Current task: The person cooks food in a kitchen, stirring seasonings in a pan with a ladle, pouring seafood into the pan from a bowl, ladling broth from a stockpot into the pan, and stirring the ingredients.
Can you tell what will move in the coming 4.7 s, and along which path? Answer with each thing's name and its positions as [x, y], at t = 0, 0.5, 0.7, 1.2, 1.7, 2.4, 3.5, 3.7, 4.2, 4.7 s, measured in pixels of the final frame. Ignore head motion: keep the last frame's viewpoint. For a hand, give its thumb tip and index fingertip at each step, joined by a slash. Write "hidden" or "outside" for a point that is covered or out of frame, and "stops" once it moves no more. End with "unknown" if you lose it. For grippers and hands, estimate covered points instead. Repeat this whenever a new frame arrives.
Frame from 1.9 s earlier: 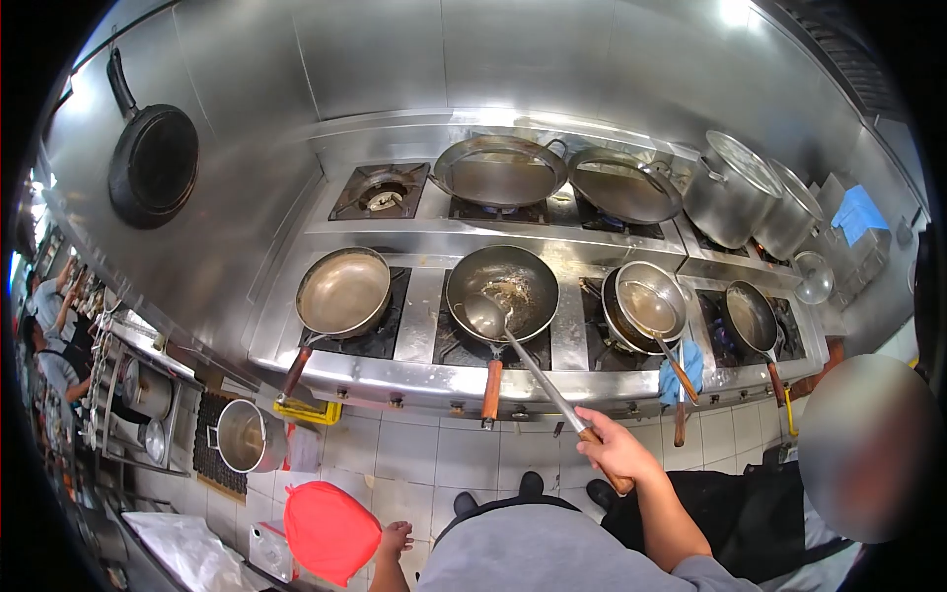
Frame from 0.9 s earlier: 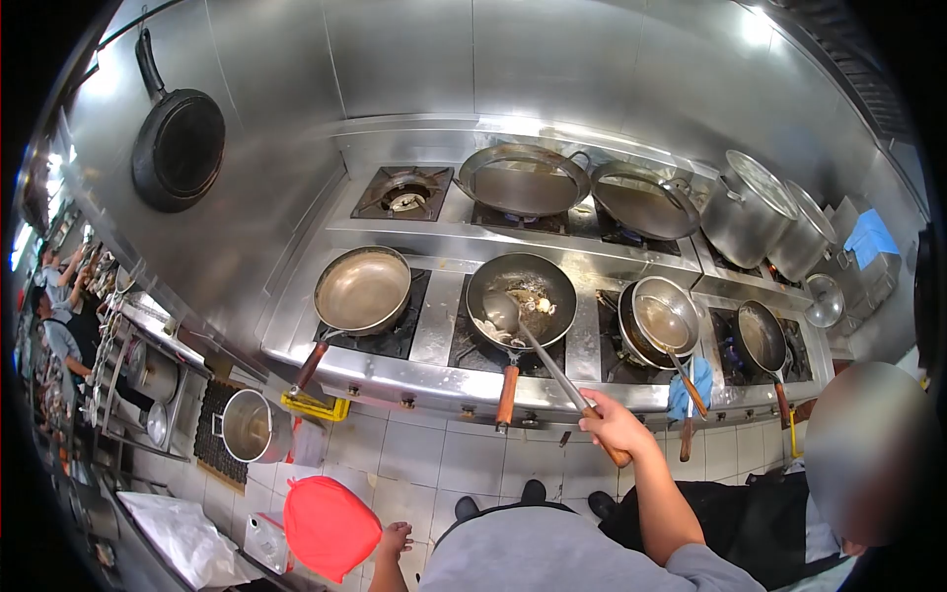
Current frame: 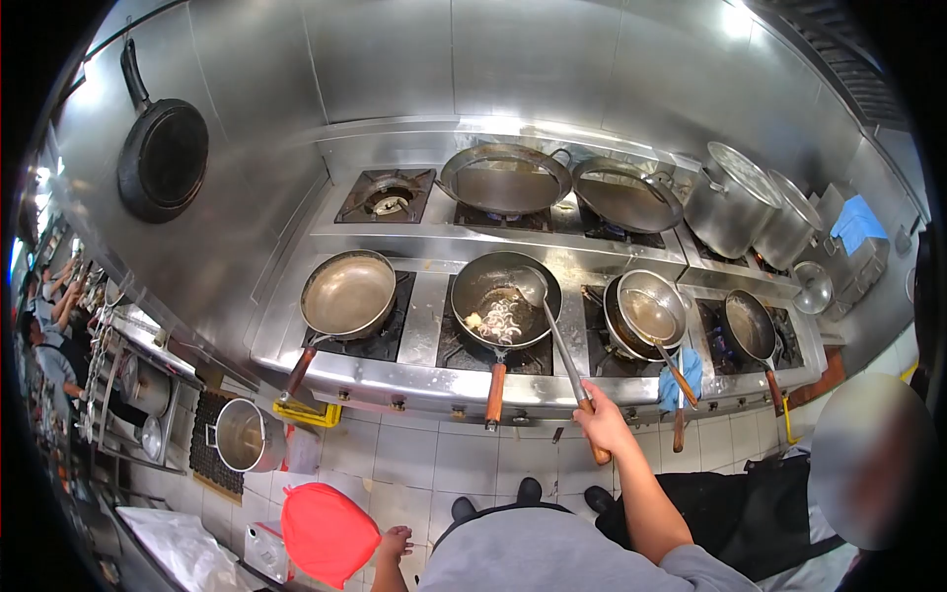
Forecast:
long metal ladle with wooden handle: [565, 355] [548, 372] [547, 375] [561, 374] [559, 347] [554, 342] [557, 371] [559, 367] [559, 350] [558, 349]
right hand: [576, 413]/[582, 381] [572, 421]/[573, 390] [578, 426]/[575, 398] [583, 425]/[587, 393] [569, 399]/[577, 366] [563, 393]/[570, 366] [580, 423]/[583, 391] [580, 427]/[583, 393] [568, 405]/[576, 374] [568, 402]/[578, 370]

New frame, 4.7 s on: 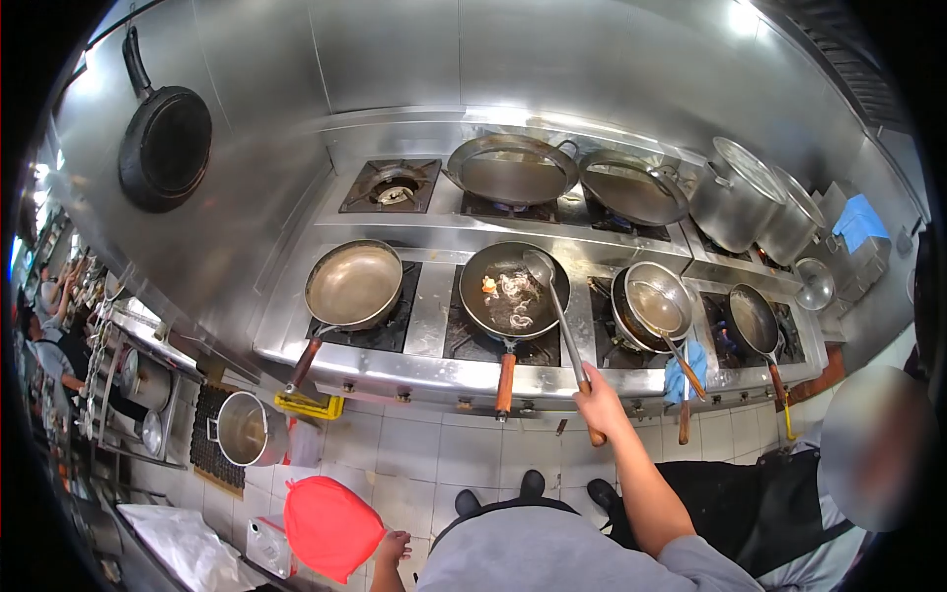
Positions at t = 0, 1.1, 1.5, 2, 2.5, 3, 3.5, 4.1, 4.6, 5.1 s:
long metal ladle with wooden handle: [568, 339] [550, 361] [553, 339] [557, 344] [538, 343] [538, 343] [538, 343] [538, 343] [570, 354] [595, 376]
small steel bowl: hidden hidden hidden hidden hidden hidden outside outside [411, 419] [510, 260]
left hand: [409, 531]/[408, 529] [393, 526]/[392, 523] [403, 562]/[400, 554] [429, 591]/[431, 591] outside outside unknown
right hand: [578, 392]/[588, 361] [569, 416]/[577, 384] [565, 389]/[572, 361] [573, 390]/[574, 364] [560, 439]/[567, 445] [406, 513]/[405, 509] unknown

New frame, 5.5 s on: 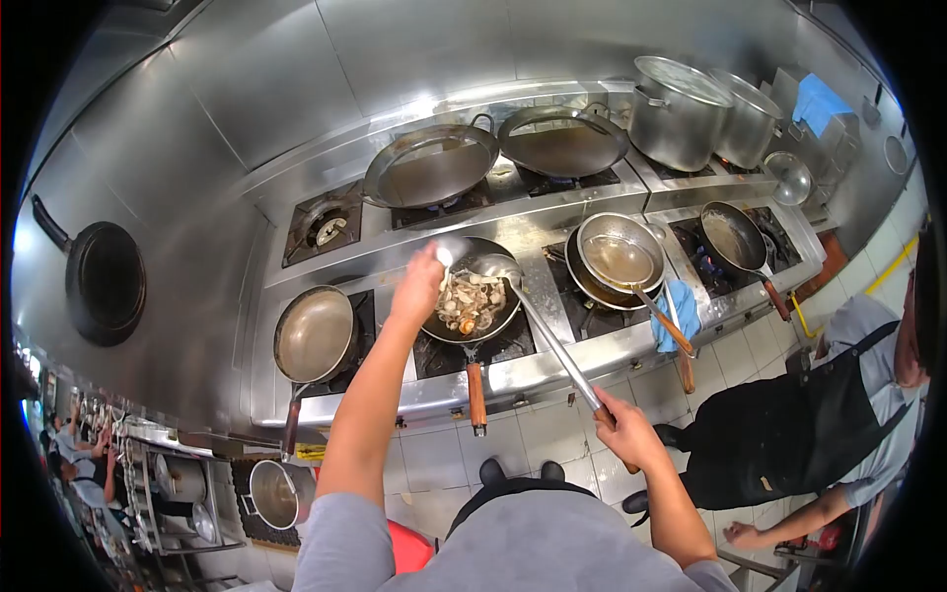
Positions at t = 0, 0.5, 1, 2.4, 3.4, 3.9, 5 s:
long metal ladle with wooden handle: [562, 355] [546, 357] [522, 351] hidden [526, 335] [542, 354] [520, 331]
small steel bowl: [448, 263] [411, 283] [371, 491] outside hidden hidden hidden
left hand: [438, 274]/[437, 268] [398, 302]/[392, 306] [366, 514]/[368, 519] outside [436, 529]/[443, 522] [456, 393]/[468, 391] [461, 388]/[474, 390]
right hand: [602, 423]/[601, 387] [581, 415]/[578, 382] [568, 393]/[556, 363] [474, 412]/[475, 401] [545, 398]/[546, 363] [585, 384]/[564, 351] [534, 384]/[535, 346]

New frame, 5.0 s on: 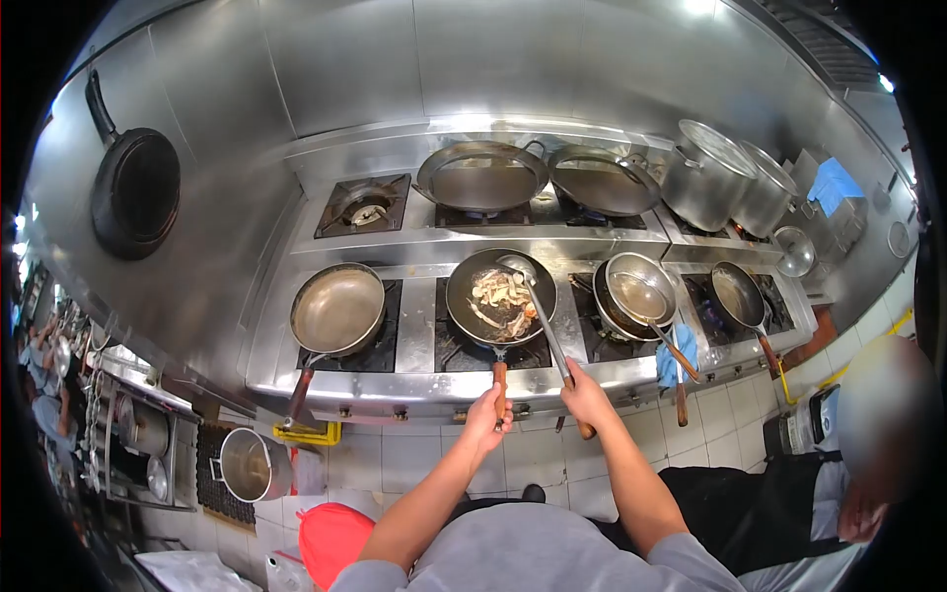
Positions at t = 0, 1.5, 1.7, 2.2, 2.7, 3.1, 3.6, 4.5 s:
long metal ladle with wooden handle: [552, 340] [536, 339] [543, 366] [556, 366] [541, 360] [553, 380] [557, 361] [563, 360]
right hand: [564, 387]/[569, 354] [556, 386]/[559, 356] [586, 409]/[577, 377] [577, 411]/[577, 380] [565, 404]/[565, 377] [589, 431]/[581, 401] [572, 409]/[574, 379] [581, 417]/[582, 384]

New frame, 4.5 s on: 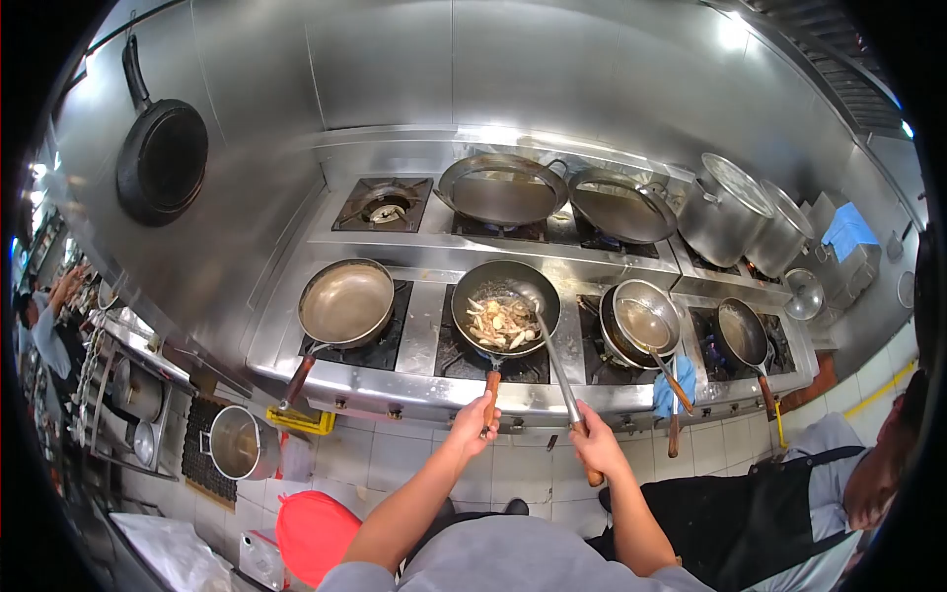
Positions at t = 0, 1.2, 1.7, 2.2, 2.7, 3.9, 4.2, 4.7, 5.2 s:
long metal ladle with wooden handle: [561, 377] [554, 378] [539, 397] [533, 360] [563, 372] [556, 360] [532, 373] [562, 380] [545, 378]
right hand: [572, 436]/[577, 403] [566, 432]/[570, 401] [561, 450]/[562, 419] [545, 405]/[552, 377] [580, 419]/[582, 390] [556, 415]/[565, 388] [552, 419]/[554, 391] [570, 432]/[578, 400] [551, 422]/[560, 394]

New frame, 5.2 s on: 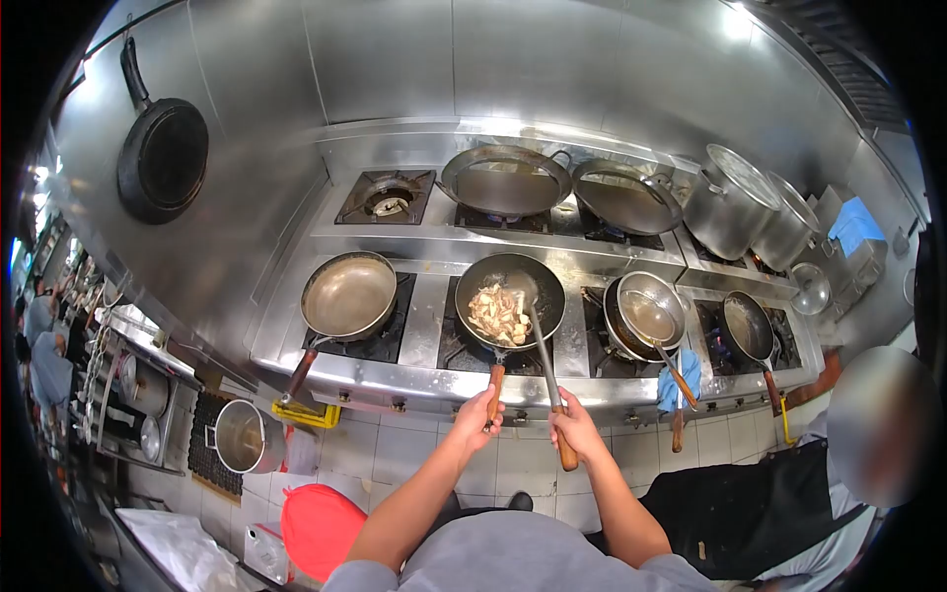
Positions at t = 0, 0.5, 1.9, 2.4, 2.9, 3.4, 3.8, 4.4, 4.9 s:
long metal ladle with wooden handle: [547, 370] [549, 362] [533, 374] [559, 369] [565, 376] [548, 363] [530, 372] [541, 354] [567, 366]
right hand: [553, 415]/[562, 386] [561, 416]/[566, 383] [558, 425]/[556, 393] [573, 426]/[579, 392] [561, 434]/[572, 404] [545, 413]/[556, 382] [549, 428]/[550, 395] [544, 400]/[554, 371] [581, 418]/[585, 385]

